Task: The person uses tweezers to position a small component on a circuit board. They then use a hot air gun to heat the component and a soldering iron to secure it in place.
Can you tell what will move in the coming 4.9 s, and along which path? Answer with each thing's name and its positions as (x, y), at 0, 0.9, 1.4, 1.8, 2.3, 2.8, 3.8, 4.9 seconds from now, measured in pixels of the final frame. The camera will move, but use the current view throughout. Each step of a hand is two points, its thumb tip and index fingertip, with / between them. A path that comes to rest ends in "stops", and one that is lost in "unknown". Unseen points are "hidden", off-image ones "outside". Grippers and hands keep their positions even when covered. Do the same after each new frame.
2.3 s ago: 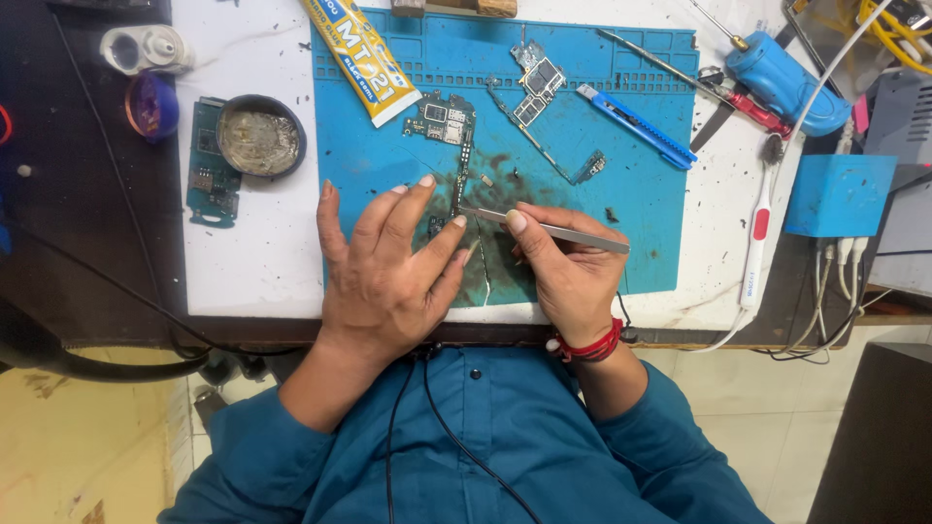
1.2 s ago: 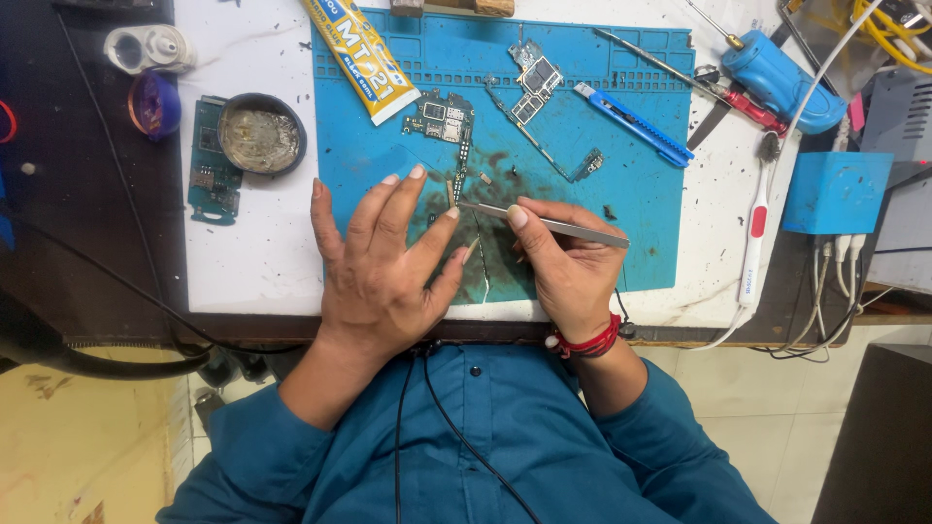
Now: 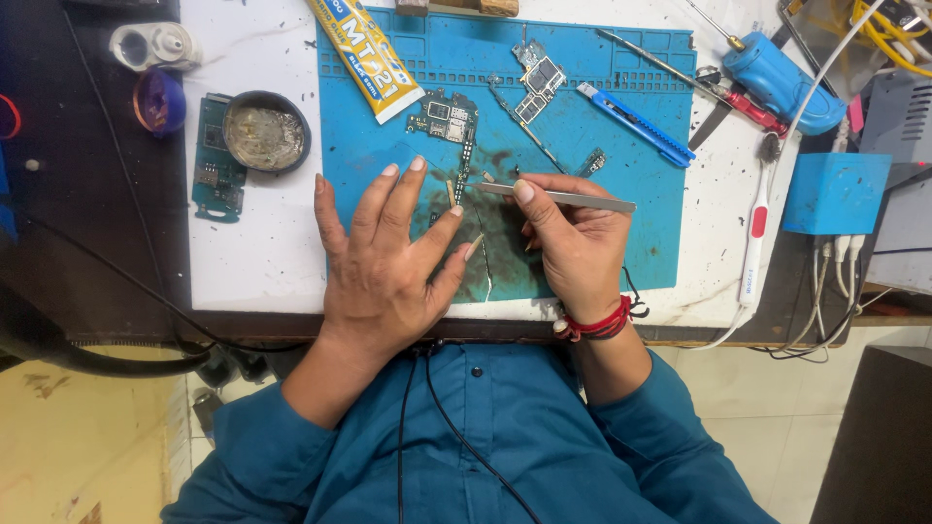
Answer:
metal tweezers: (558, 198) (545, 173) (544, 168) (544, 160) (545, 159) (522, 211) (504, 253) (552, 224)
right hand: (525, 190)/(524, 179) (512, 170)/(510, 167) (514, 169)/(514, 164) (512, 164)/(510, 167) (512, 166)/(513, 166) (481, 216)/(482, 202) (476, 243)/(479, 224) (520, 213)/(528, 206)

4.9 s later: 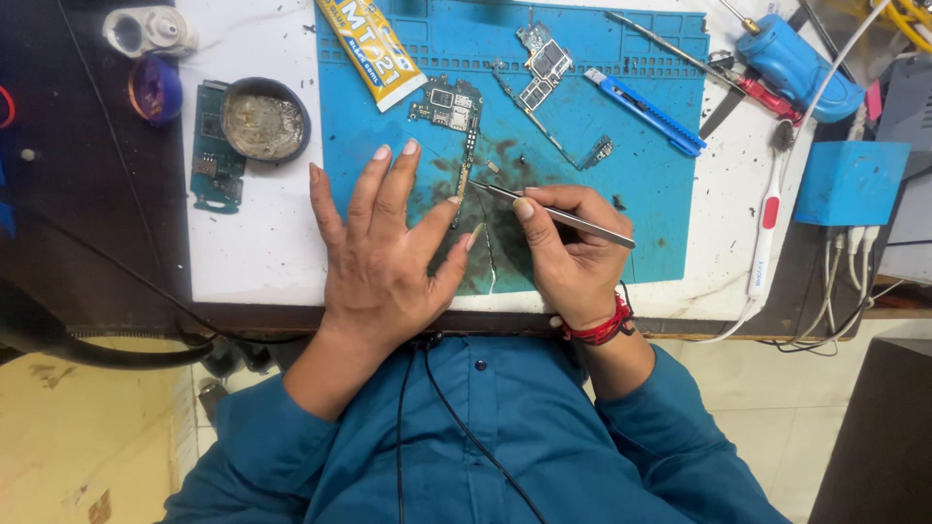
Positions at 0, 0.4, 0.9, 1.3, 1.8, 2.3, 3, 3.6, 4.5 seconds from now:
metal tweezers: (556, 214) (551, 206) (555, 210) (556, 212) (557, 212) (555, 211) (554, 211) (563, 210) (576, 207)
right hand: (523, 203)/(531, 195) (519, 199)/(525, 185) (521, 200)/(527, 190) (521, 201)/(529, 192) (520, 202)/(530, 191) (520, 201)/(528, 192) (520, 201)/(529, 192) (533, 197)/(542, 190) (547, 198)/(557, 187)

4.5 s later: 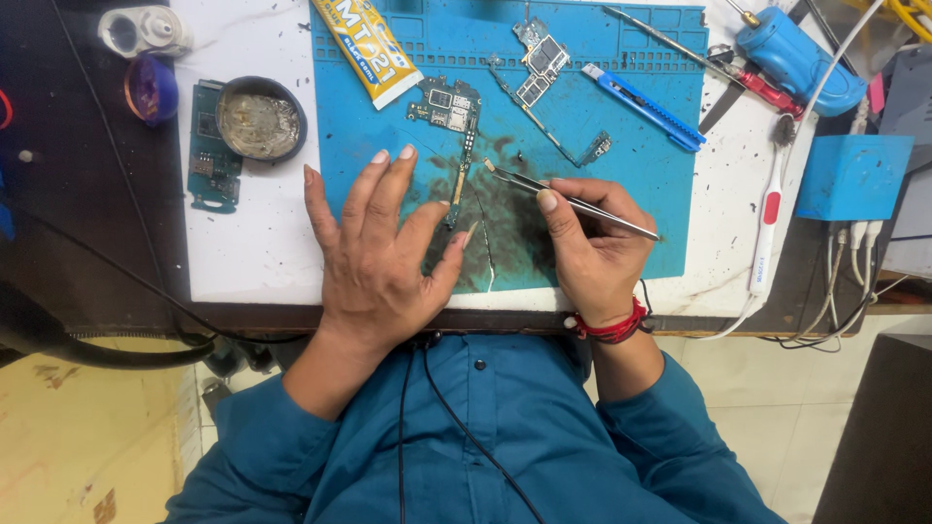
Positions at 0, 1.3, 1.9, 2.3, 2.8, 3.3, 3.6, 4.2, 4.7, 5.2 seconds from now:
metal tweezers: (575, 204) (585, 175) (591, 173) (566, 176) (564, 174) (561, 175) (565, 175) (569, 174) (568, 178) (564, 182)
tiny beige component: (488, 164) (487, 172) (477, 158) (469, 148) stops
left hand: (461, 236)/(439, 209) (512, 237)/(480, 183) (490, 225)/(445, 163) (499, 229)/(452, 149) (496, 220)/(449, 150) (499, 222)/(455, 148) (500, 222)/(449, 153) (499, 223)/(452, 154) (499, 222)/(456, 155) (497, 221)/(452, 162)
right hand: (546, 196)/(557, 184) (560, 172)/(559, 167) (561, 163)/(562, 162) (537, 163)/(543, 156) (533, 163)/(538, 153) (531, 164)/(537, 154) (536, 165)/(542, 158) (543, 165)/(548, 157) (541, 169)/(547, 161) (533, 173)/(541, 162)

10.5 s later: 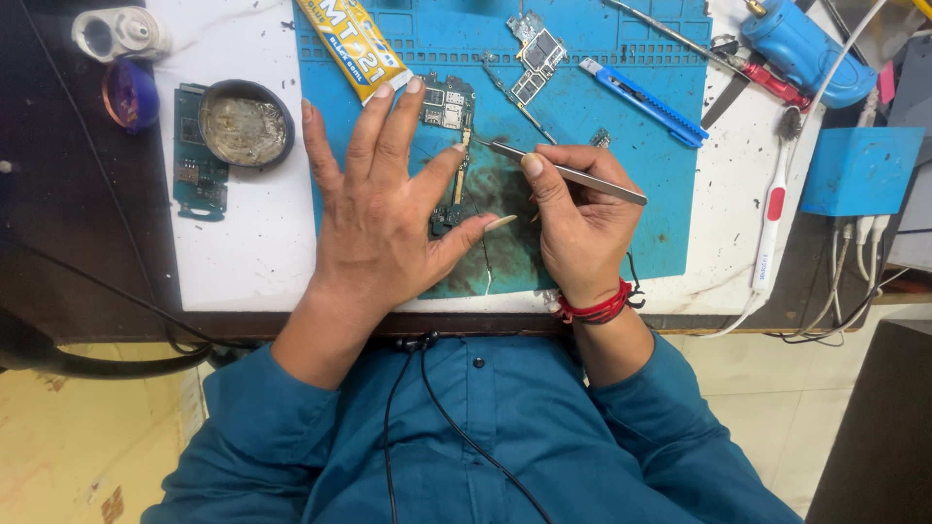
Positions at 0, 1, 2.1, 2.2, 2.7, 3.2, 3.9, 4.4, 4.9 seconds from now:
metal tweezers: (562, 172) (562, 171) (565, 169) (567, 171) (589, 179) (531, 228) (412, 329) (633, 216) (569, 211)
black and yellow hot air gun: hidden hidden hidden hidden outside (40, 255) (408, 291) (244, 244) (281, 83)
left hand: (493, 222)/(455, 157) (495, 216)/(451, 160) (489, 224)/(449, 170) (457, 258)/(422, 207) (30, 324)/outside (146, 357)/(72, 346) (396, 436)/(296, 278) (251, 211)/(223, 193) (383, 37)/(367, 94)
right hand: (532, 161)/(541, 153) (533, 162)/(540, 153) (540, 157)/(546, 151) (543, 162)/(551, 151) (582, 172)/(578, 143) (471, 334)/(489, 358) (374, 353)/(364, 319) (668, 243)/(640, 170) (545, 197)/(552, 169)

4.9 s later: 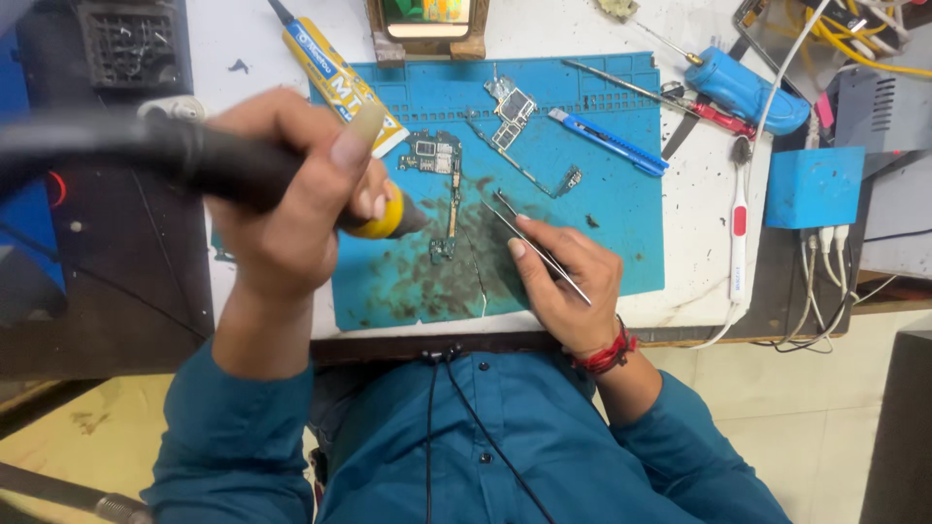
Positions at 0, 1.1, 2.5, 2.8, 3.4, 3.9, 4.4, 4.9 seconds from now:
metal tweezers: (542, 255) (525, 264) (519, 263) (526, 263) (524, 255) (523, 254) (524, 264) (523, 266)
black and yellow hot air gun: (284, 182) (316, 142) (319, 148) (317, 149) (309, 145) (306, 144) (307, 146) (313, 149)
left hand: (364, 142)/(353, 183) (356, 94)/(346, 144) (359, 106)/(351, 152) (356, 105)/(347, 151) (348, 100)/(347, 142) (346, 97)/(347, 137) (346, 102)/(345, 145) (356, 107)/(349, 150)
right hand: (520, 243)/(525, 218) (500, 254)/(506, 239) (494, 259)/(501, 244) (501, 254)/(507, 239) (500, 247)/(507, 230) (500, 250)/(507, 231) (501, 255)/(509, 242) (497, 259)/(503, 245)

